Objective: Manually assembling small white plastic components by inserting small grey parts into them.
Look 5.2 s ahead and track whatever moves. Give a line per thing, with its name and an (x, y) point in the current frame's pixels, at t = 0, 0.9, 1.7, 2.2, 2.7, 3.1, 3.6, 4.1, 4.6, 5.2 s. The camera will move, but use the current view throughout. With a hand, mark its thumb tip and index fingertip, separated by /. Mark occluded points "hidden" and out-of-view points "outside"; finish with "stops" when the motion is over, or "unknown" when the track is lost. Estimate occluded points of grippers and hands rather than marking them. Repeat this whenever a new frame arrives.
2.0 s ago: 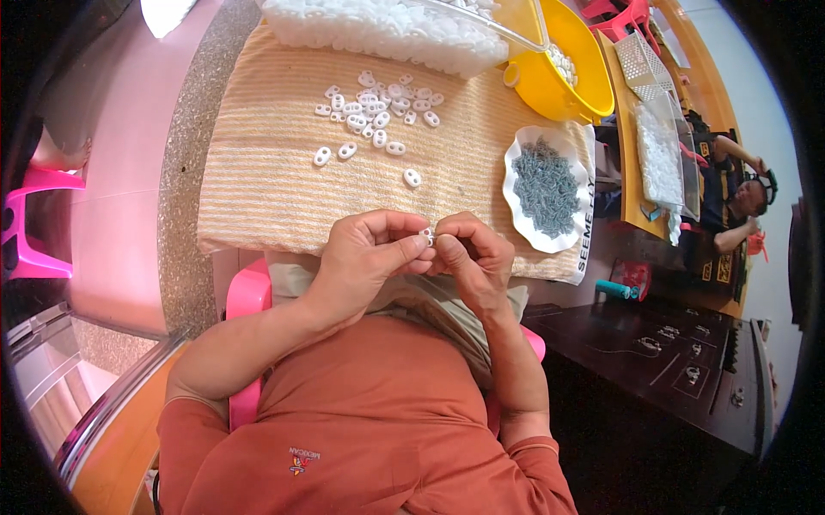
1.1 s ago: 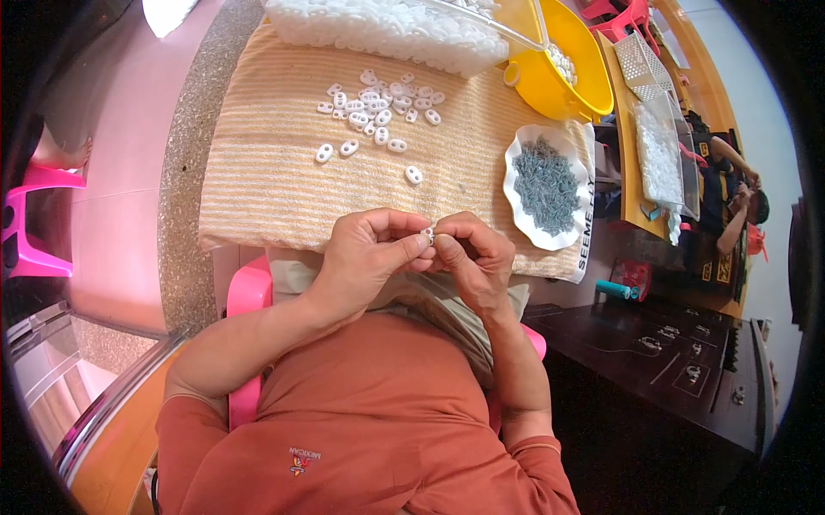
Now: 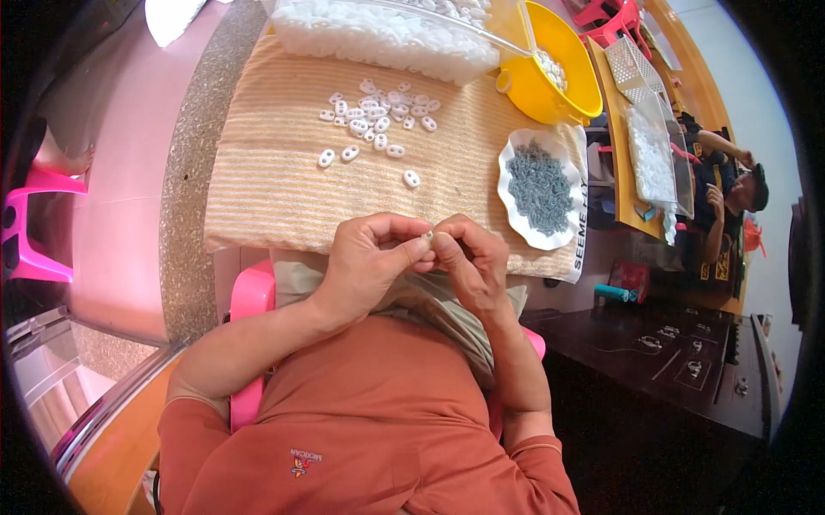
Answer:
small white plastic insert: (427, 237) (424, 226) (421, 220) (417, 216) (411, 209) (408, 206) (404, 200) (408, 204) (417, 213) (420, 221)
small grey metal spring: (432, 234) (432, 221) (430, 215) (426, 211) (421, 203) (417, 200) hidden hidden hidden hidden
white oval two-hole housing: (380, 142) (380, 142) (380, 142) (380, 142) (376, 145) (391, 170) (413, 210) (418, 215) (436, 215) (440, 216)
white oval two-hole housing: (396, 151) (396, 151) (408, 147) stops
left hand: (425, 241)/(430, 231) (417, 230)/(422, 218) (412, 222)/(416, 211) (407, 214)/(412, 208) (401, 210)/(406, 199) (398, 208)/(401, 197) (393, 208)/(398, 194) (396, 211)/(400, 196) (406, 217)/(407, 203) (411, 221)/(413, 213)
right hand: (438, 237)/(436, 244) (455, 195)/(448, 193) (407, 158)/(416, 152) (402, 143)/(404, 132) (379, 153)/(381, 142) (401, 157)/(396, 142) (418, 222)/(409, 198) (423, 227)/(415, 200) (438, 227)/(431, 201) (443, 229)/(437, 200)

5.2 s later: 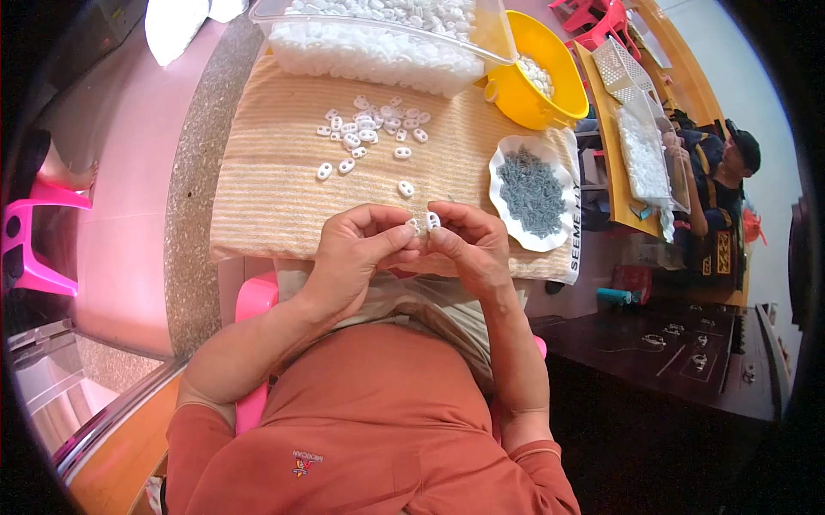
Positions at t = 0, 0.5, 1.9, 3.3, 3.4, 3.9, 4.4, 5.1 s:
small white plastic insert: (414, 227) (415, 227) (416, 231) (420, 238) (420, 238) (421, 246) hidden hidden
white oval two-hole housing: (433, 221) (433, 222) (425, 230) (427, 239) (427, 238) (428, 248) (426, 247) (433, 255)
left hand: (406, 227)/(408, 219) (406, 228)/(408, 220) (410, 233)/(415, 226) (417, 239)/(417, 235) (417, 239)/(417, 235) (418, 248)/(416, 248) (418, 248)/(415, 246) (423, 255)/(420, 252)
right hand: (437, 234)/(430, 207) (437, 234)/(430, 208) (429, 243)/(421, 216) (428, 254)/(421, 227) (429, 254)/(422, 227) (428, 265)/(424, 234) (427, 264)/(422, 234) (431, 271)/(429, 247)

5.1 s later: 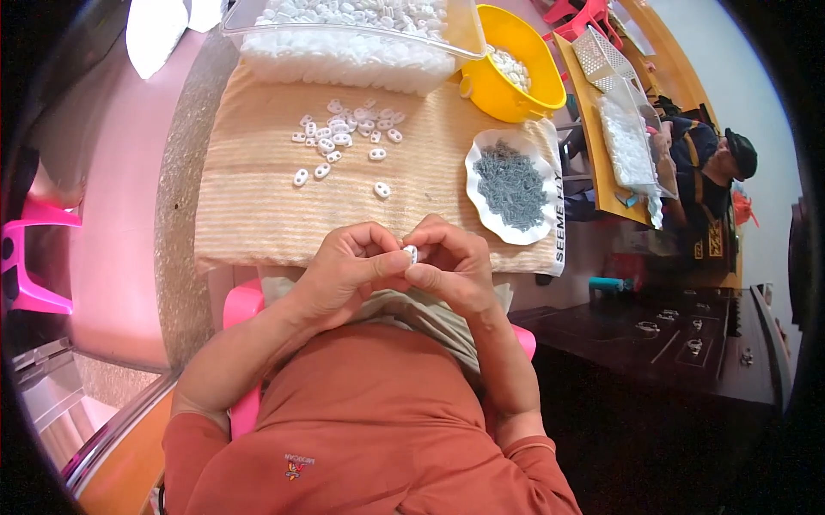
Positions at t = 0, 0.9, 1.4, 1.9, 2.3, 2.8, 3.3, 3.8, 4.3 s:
white oval two-hole housing: (410, 255) (580, 121) hidden hidden hidden hidden hidden hidden hidden
white oval two-hole housing: (378, 154) (378, 154) (378, 154) (378, 154) (389, 153) (403, 151) (393, 154) (382, 158) (382, 158)
small white plastic insert: (375, 136) (375, 136) (375, 136) (375, 136) (375, 136) (375, 136) (379, 176) (383, 225) (406, 262)
left hand: (399, 255)/(397, 252) (398, 246)/(399, 246) (402, 247)/(402, 248) (403, 246)/(403, 247) (403, 246)/(403, 247) (400, 241)/(398, 243) (400, 241)/(398, 243) (368, 210)/(375, 211) (399, 243)/(407, 248)
right hand: (409, 271)/(406, 247) (577, 131)/(584, 115) (482, 131)/(482, 117) (400, 163)/(399, 149) (387, 161)/(390, 155) (391, 151)/(392, 150) (382, 140)/(389, 139) (397, 220)/(395, 222) (415, 258)/(413, 251)

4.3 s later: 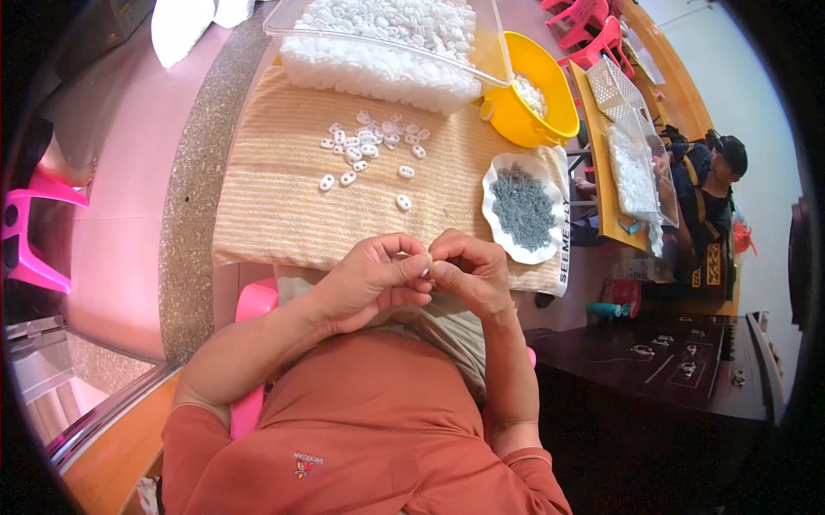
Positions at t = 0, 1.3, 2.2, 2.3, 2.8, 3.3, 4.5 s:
small white plastic insert: (425, 272) hidden (416, 245) (418, 245) (418, 252) stops
small grey metal spring: (446, 212) hidden (436, 241) (434, 242) (428, 248) stops
left hand: (420, 253)/(426, 258) (419, 253)/(419, 248) (411, 250)/(416, 238) (412, 251)/(417, 240) stops
right hand: (433, 268)/(431, 262) (457, 221)/(454, 214) (446, 238)/(444, 235) (446, 238)/(444, 236) (439, 244)/(436, 242) (432, 250)/(426, 248) (429, 253)/(423, 252)

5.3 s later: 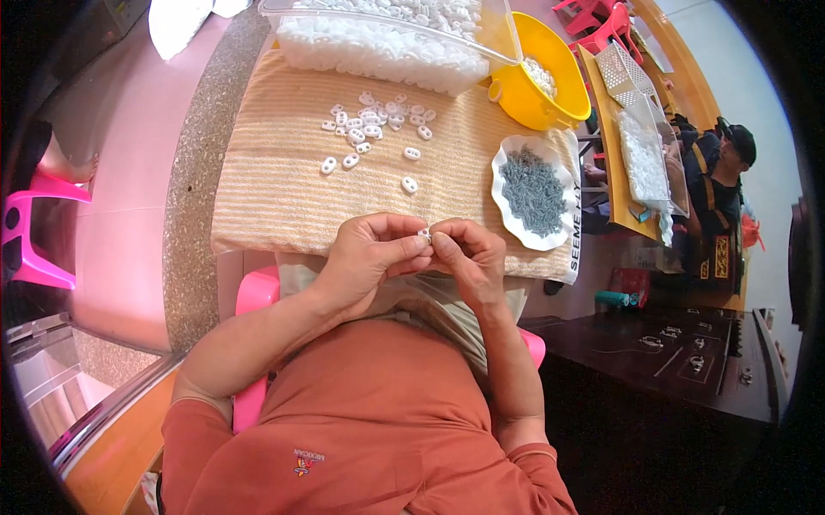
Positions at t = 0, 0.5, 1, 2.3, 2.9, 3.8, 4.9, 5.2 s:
small white plastic insert: (424, 234) (424, 233) (424, 233) (391, 191) (393, 193) (401, 206) (406, 217) (406, 218)
small grey metal spring: (431, 234) (429, 233) (435, 234) (402, 188) hidden hidden hidden hidden
white oval two-hole housing: (410, 184) (410, 184) (410, 184) (410, 183) (411, 192) (412, 207) (426, 210) (427, 211)
left hand: (418, 238)/(423, 228) (420, 239)/(422, 227) (418, 235)/(422, 225) (384, 198)/(385, 184) (384, 197)/(386, 186) (393, 210)/(396, 199) (400, 216)/(402, 212) (401, 218)/(403, 214)
right hand: (439, 237)/(431, 235) (438, 235)/(429, 237) (441, 238)/(431, 230) (416, 191)/(418, 181) (431, 190)/(428, 172) (419, 220)/(411, 198) (433, 225)/(425, 203) (433, 226)/(425, 203)

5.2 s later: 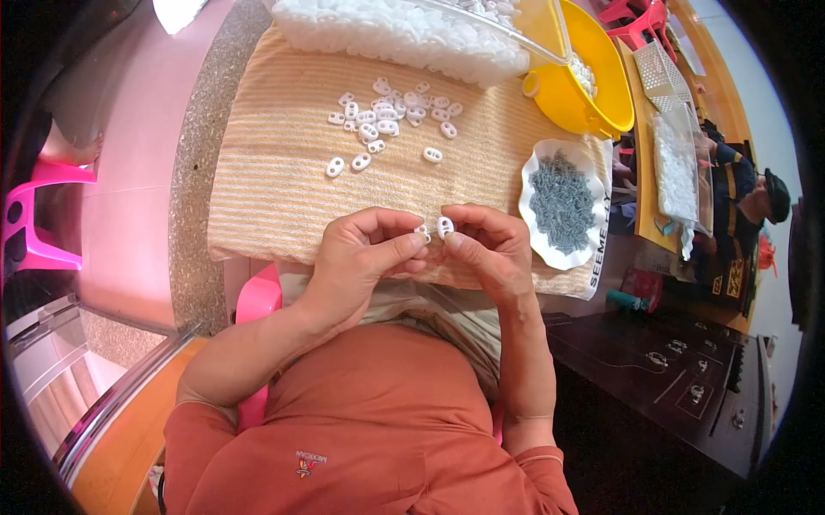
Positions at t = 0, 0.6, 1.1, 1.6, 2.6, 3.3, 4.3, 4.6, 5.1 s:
small white plastic insert: (421, 233) (425, 235) (425, 238) (426, 239) (430, 239) (436, 249) hidden hidden hidden
white oval two-hole housing: (445, 227) (437, 232) (437, 234) (435, 237) (439, 238) (445, 251) (446, 267) (447, 273) (443, 285)
left hand: (415, 234)/(418, 227) (419, 238)/(423, 227) (420, 240)/(427, 229) (421, 242)/(427, 231) (426, 244)/(428, 234) (433, 251)/(434, 244) (435, 264)/(434, 260) (433, 270)/(435, 266) (433, 286)/(423, 276)
right hand: (450, 241)/(444, 213) (445, 244)/(437, 216) (444, 246)/(435, 221) (443, 249)/(434, 224) (448, 246)/(437, 223) (454, 262)/(442, 235) (443, 288)/(443, 252) (437, 295)/(443, 257) (429, 308)/(441, 270)

